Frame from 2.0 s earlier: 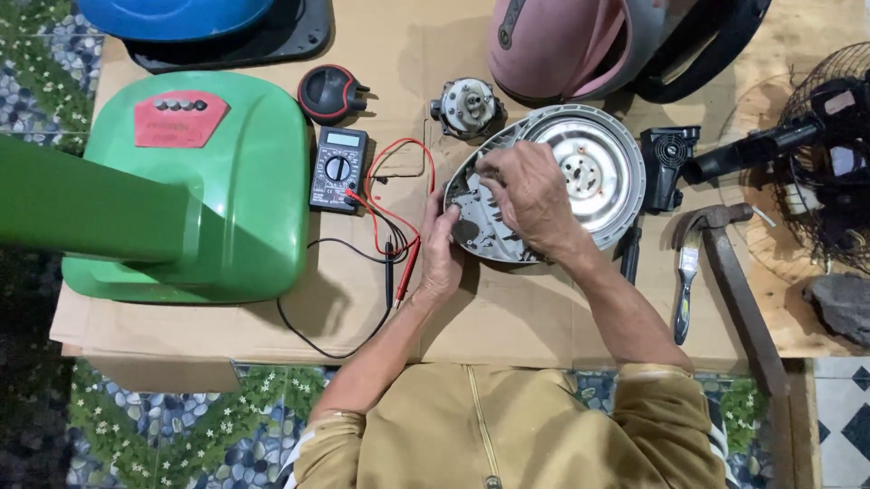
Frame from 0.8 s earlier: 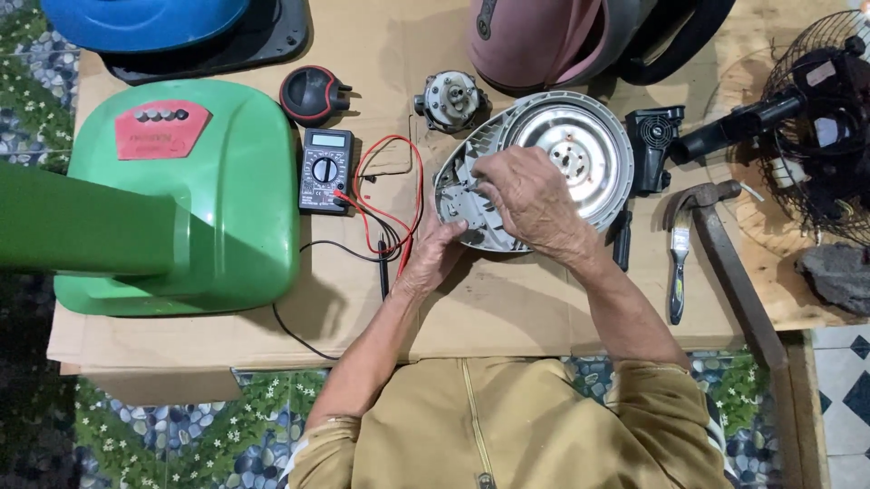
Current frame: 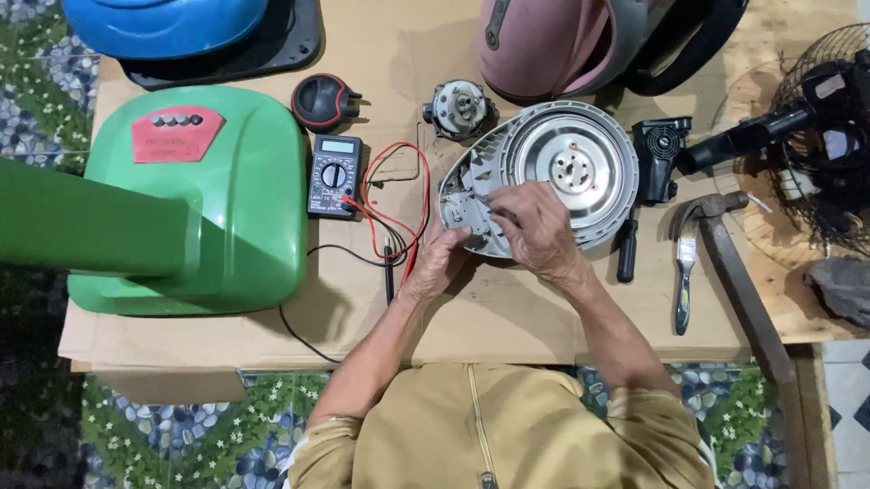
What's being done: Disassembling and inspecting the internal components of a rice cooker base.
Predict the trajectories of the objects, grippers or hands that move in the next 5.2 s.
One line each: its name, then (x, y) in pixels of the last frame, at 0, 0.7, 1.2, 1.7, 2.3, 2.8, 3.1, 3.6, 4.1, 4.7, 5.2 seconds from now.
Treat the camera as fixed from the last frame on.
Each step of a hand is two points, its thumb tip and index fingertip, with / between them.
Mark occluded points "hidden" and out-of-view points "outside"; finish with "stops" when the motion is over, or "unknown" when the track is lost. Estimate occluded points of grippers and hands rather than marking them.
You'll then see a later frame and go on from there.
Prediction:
thin metal screwdriver: (492, 208) (489, 214) (486, 211) (489, 217) (500, 213) (498, 197) (502, 182) (515, 167) (515, 168) (487, 192) (483, 166)
right hand: (489, 211)/(489, 202) (486, 235)/(491, 228) (484, 237)/(485, 228) (486, 230)/(494, 220) (499, 223)/(512, 205) (493, 199)/(505, 183) (501, 180)/(506, 168) (510, 160)/(521, 148) (513, 159)/(525, 146) (490, 194)/(485, 185) (473, 180)/(486, 163)

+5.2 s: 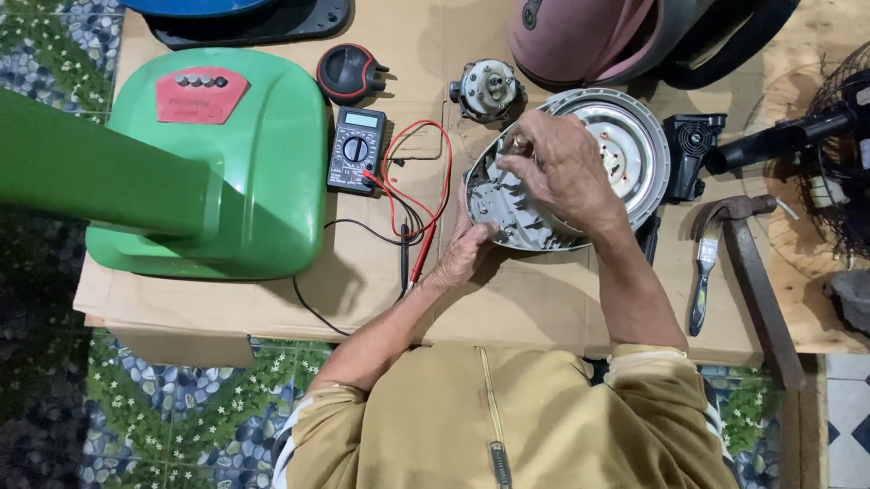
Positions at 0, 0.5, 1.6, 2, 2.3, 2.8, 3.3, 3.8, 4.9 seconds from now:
thin metal screwdriver: (511, 149) (545, 156) (523, 148) (525, 142) (525, 153) (517, 143) (515, 137) (505, 141) (503, 146)
right hand: (499, 163)/(514, 146) (535, 158)/(534, 144) (517, 155)/(512, 129) (521, 144)/(515, 120) (520, 152)/(514, 145) (512, 141)/(513, 131) (508, 132)/(513, 115) (509, 142)/(516, 130) (505, 143)/(515, 134)

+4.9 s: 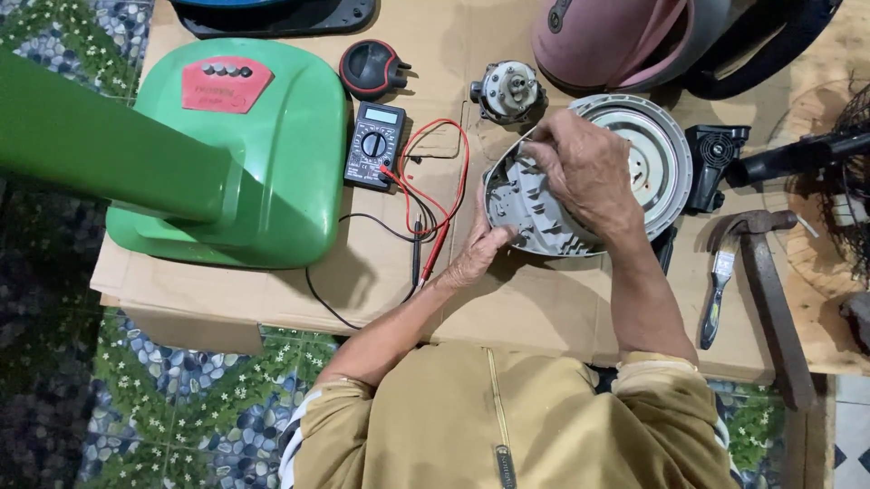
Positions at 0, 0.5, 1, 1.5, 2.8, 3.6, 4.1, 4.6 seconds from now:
thin metal screwdriver: (523, 148) (527, 149) (529, 150) (543, 150) (534, 170) (535, 159) (517, 168) (554, 150)
right hand: (527, 145)/(536, 137) (533, 157)/(521, 137) (528, 150)/(534, 138) (538, 152)/(537, 139) (543, 170)/(538, 154) (533, 156)/(535, 146) (513, 170)/(511, 153) (546, 152)/(545, 134)

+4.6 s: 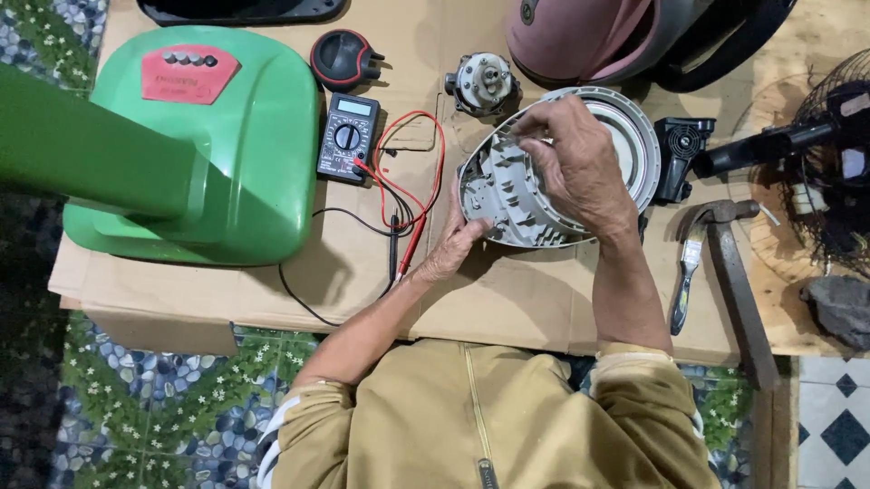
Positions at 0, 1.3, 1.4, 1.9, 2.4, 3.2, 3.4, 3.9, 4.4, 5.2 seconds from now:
thin metal screwdriver: (523, 140) (493, 152) (493, 153) (496, 143) (526, 148) (510, 141) (507, 150) (519, 143) (507, 143) (512, 190)
right hand: (515, 141)/(515, 124) (492, 151)/(494, 142) (492, 151)/(492, 141) (494, 144)/(498, 128) (517, 151)/(528, 128) (502, 144)/(511, 125) (502, 154)/(503, 144) (513, 152)/(527, 140) (498, 149)/(512, 138) (531, 206)/(525, 199)

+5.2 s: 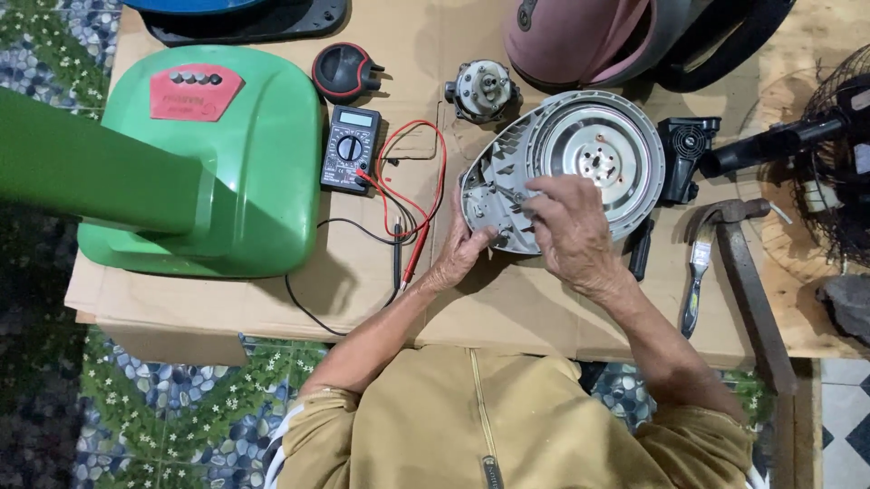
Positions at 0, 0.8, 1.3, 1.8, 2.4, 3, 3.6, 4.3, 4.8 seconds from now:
right hand: (533, 213)/(527, 206) (514, 207)/(527, 201) (519, 209)/(532, 198) (524, 211)/(537, 196) (523, 218)/(528, 208) (515, 228)/(522, 223) (512, 230)/(517, 223) (529, 222)/(537, 219) (526, 213)/(533, 208)

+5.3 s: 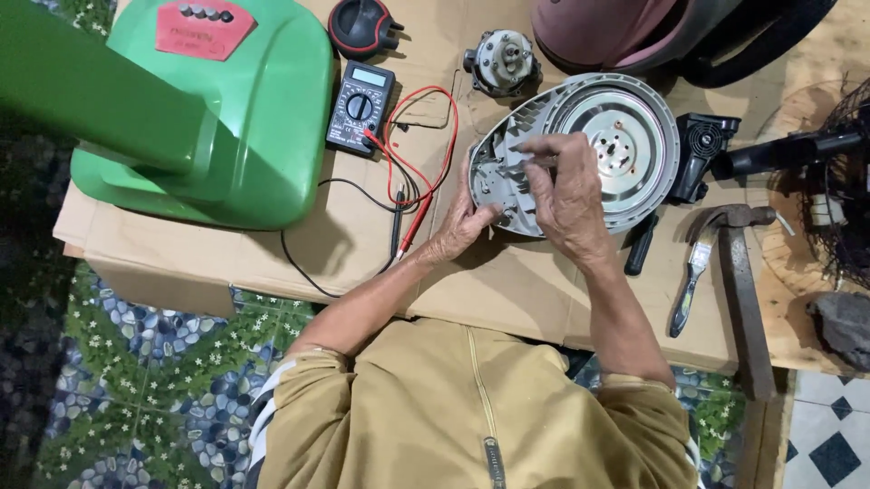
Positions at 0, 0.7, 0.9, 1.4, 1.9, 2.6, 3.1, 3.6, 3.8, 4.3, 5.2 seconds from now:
grey rice cooker housing with round metal plate: (575, 155) (576, 157) (577, 157) (579, 156) (579, 157) (582, 146) stops
thin metal screwdriver: (525, 162) (514, 149) (519, 133) (519, 133) (510, 123) (526, 106) (548, 90) (539, 94) (546, 96) (541, 120) (538, 99)
left hand: (503, 211)/(476, 144) (504, 205)/(474, 137) (510, 209)/(477, 139) (508, 210)/(479, 140) (502, 211)/(479, 144) (495, 176)/(491, 118) (492, 154)/(492, 107) (494, 139)/(484, 107) (495, 143)/(486, 110) (495, 144)/(484, 110) (491, 153)/(489, 111)
right hand: (525, 162)/(531, 149) (503, 153)/(503, 130) (507, 133)/(521, 103) (509, 139)/(517, 111) (491, 112)/(519, 110) (523, 91)/(530, 84) (546, 85)/(556, 74) (536, 96)/(533, 83) (543, 89)/(546, 72) (536, 108)/(555, 115) (538, 90)/(549, 88)

